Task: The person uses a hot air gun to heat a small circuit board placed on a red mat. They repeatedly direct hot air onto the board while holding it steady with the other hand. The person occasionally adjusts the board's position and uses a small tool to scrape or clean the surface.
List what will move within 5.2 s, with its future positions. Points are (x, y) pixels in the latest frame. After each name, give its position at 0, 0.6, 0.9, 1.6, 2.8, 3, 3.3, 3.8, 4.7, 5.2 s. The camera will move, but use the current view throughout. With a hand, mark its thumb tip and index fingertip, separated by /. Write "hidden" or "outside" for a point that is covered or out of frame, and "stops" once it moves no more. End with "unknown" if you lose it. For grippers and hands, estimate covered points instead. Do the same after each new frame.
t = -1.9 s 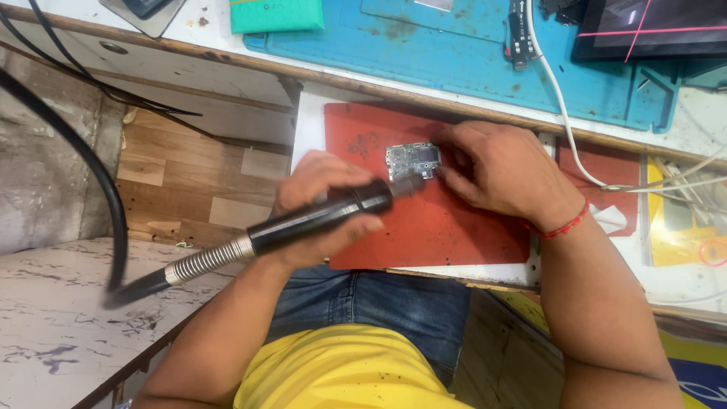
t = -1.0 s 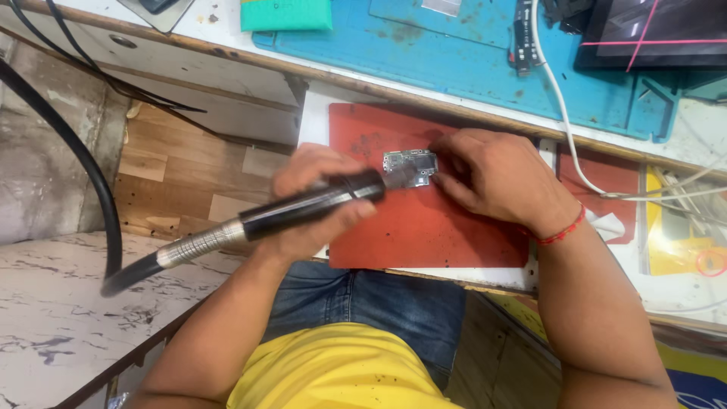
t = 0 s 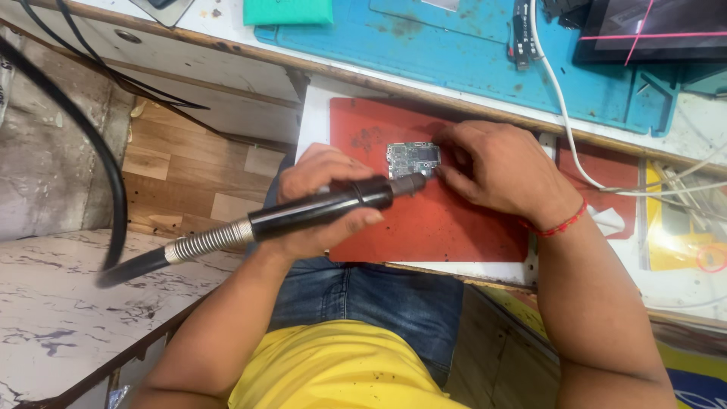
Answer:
black hot air gun: (314, 210) (298, 194) (311, 207) (308, 210) (314, 213) (314, 212) (310, 211) (308, 200) (314, 211) (300, 205)
left hand: (381, 221)/(366, 181) (365, 184)/(345, 152) (378, 216)/(361, 176) (374, 221)/(361, 176) (381, 224)/(367, 182) (382, 227)/(370, 183) (374, 215)/(359, 174) (374, 202)/(353, 161) (378, 213)/(361, 173) (364, 208)/(345, 171)

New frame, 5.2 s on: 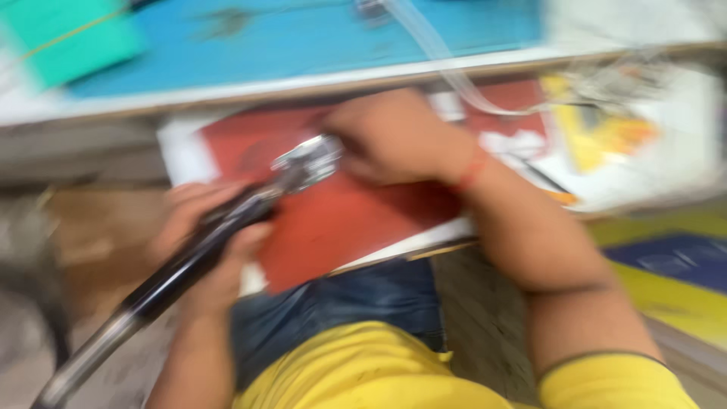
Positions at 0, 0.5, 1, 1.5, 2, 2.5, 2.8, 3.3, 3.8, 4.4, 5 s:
black hot air gun: (199, 256) (194, 231) (236, 241) (225, 265) (207, 259) (208, 254) (179, 244) (186, 243) (194, 248) (176, 261) (205, 260)
small circuit board: (308, 161) (318, 165) (326, 163) (311, 162) (308, 155) (311, 154) (316, 153) (317, 151) (319, 148) (319, 155) (316, 158)
left hand: (272, 232)/(239, 199) (238, 213)/(213, 199) (272, 236)/(242, 218) (302, 245)/(271, 206) (276, 231)/(243, 194) (280, 229)/(246, 192) (263, 222)/(236, 187) (243, 214)/(223, 181) (256, 218)/(234, 190) (240, 220)/(225, 204) (277, 235)/(247, 208)
right hand: (346, 153)/(318, 123) (348, 162)/(343, 142) (357, 166)/(347, 142) (342, 152)/(321, 125) (345, 148)/(327, 124) (349, 150)/(327, 121) (353, 146)/(327, 120) (352, 145)/(330, 120) (357, 144)/(332, 119) (348, 166)/(324, 127) (344, 168)/(317, 128)

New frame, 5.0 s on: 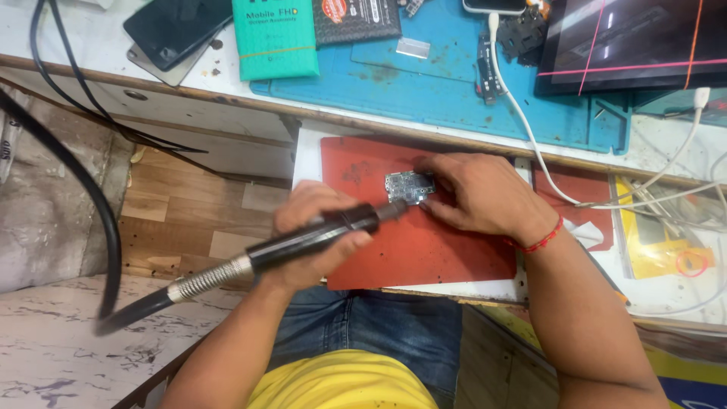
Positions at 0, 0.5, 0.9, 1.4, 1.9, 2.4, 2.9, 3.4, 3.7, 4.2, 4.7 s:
black hot air gun: (307, 240) (306, 243) (296, 233) (307, 238) (311, 243) (305, 240) (312, 242) (303, 229) (302, 226) (297, 229) (307, 240)
left hand: (369, 238)/(351, 209) (365, 240)/(351, 209) (361, 227)/(344, 205) (369, 237)/(352, 205) (376, 247)/(356, 208) (369, 240)/(348, 204) (372, 239)/(353, 204) (364, 219)/(346, 194) (365, 215)/(344, 188) (360, 222)/(339, 200) (366, 243)/(351, 206)

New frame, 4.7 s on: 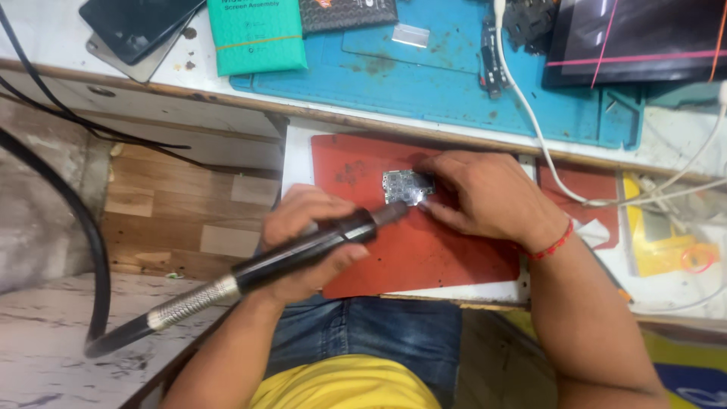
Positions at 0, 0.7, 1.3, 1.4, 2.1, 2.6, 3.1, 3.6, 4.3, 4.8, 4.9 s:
black hot air gun: (299, 252) (296, 243) (304, 247) (294, 235) (290, 233) (288, 237) (292, 237) (292, 238) (283, 236) (276, 236) (293, 249)
left hand: (363, 255)/(346, 214) (364, 242)/(345, 206) (368, 242)/(347, 208) (358, 224)/(339, 193) (348, 221)/(334, 193) (346, 223)/(328, 192) (354, 225)/(333, 197) (359, 229)/(341, 204) (350, 219)/(328, 189) (339, 219)/(320, 190) (363, 250)/(344, 212)
right hand: (429, 206)/(422, 165) (435, 202)/(418, 164) (431, 197)/(418, 170) (432, 198)/(419, 172) (432, 196)/(421, 171) (435, 191)/(431, 163) (430, 199)/(420, 158) (433, 196)/(420, 169) (432, 195)/(428, 161) (426, 201)/(423, 161) (426, 199)/(422, 159)

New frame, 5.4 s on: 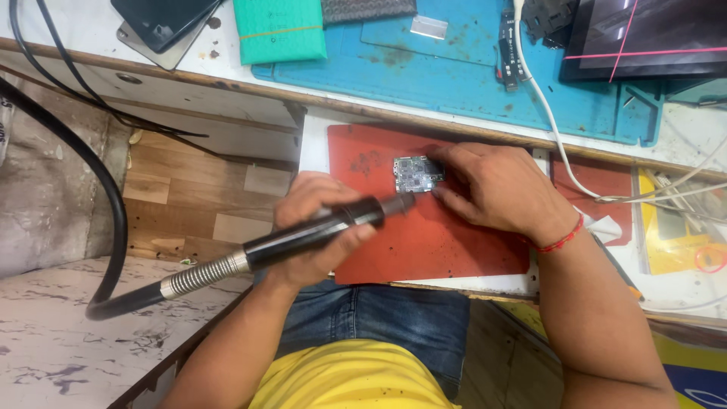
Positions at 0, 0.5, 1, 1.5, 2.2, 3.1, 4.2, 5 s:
black hot air gun: (308, 234) (309, 234) (312, 229) (306, 224) (314, 232) (325, 241) (320, 227) (304, 219)
left hand: (371, 230)/(355, 206) (373, 228)/(354, 200) (376, 224)/(355, 198) (366, 212)/(350, 190) (377, 228)/(355, 199) (385, 246)/(370, 207) (362, 232)/(340, 210) (331, 228)/(312, 209)
right hand: (442, 192)/(432, 153) (446, 187)/(435, 156) (444, 188)/(437, 161) (444, 191)/(436, 164) (442, 191)/(435, 164) (443, 188)/(433, 160) (445, 190)/(443, 166) (445, 194)/(446, 175)

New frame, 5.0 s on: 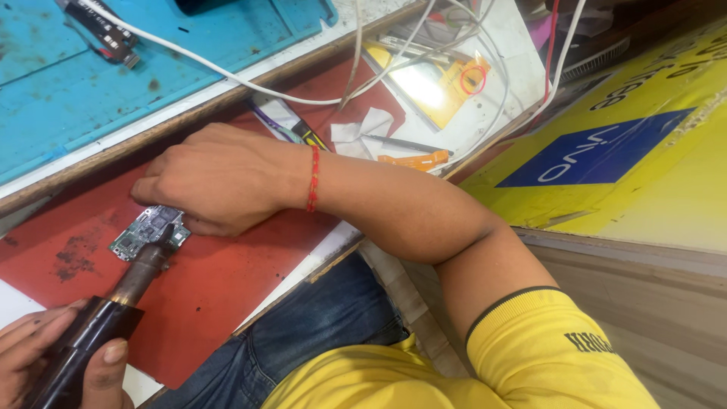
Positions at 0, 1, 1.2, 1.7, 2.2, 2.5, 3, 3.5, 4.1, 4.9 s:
black hot air gun: (70, 361) outside outside outside outside outside outside outside outside outside
small circuit board: (149, 234) (138, 233) (126, 236) (124, 242) (119, 239) (148, 222) (174, 203) (112, 247) (134, 228) (135, 226)
left hand: (120, 337)/(76, 339) (88, 357)/(48, 337) (110, 345)/(55, 323) (114, 345)/(48, 329) (100, 347)/(41, 326) (112, 351)/(51, 340) (93, 367)/(26, 349) (99, 366)/(43, 350) (70, 350)/(18, 331) (84, 353)/(31, 336)
right hand: (190, 217)/(172, 199) (187, 216)/(161, 198) (171, 215)/(136, 194) (164, 223)/(123, 200) (161, 219)/(121, 201) (195, 198)/(155, 177) (214, 185)/(181, 171) (168, 216)/(124, 196) (176, 209)/(149, 190) (173, 209)/(137, 190)

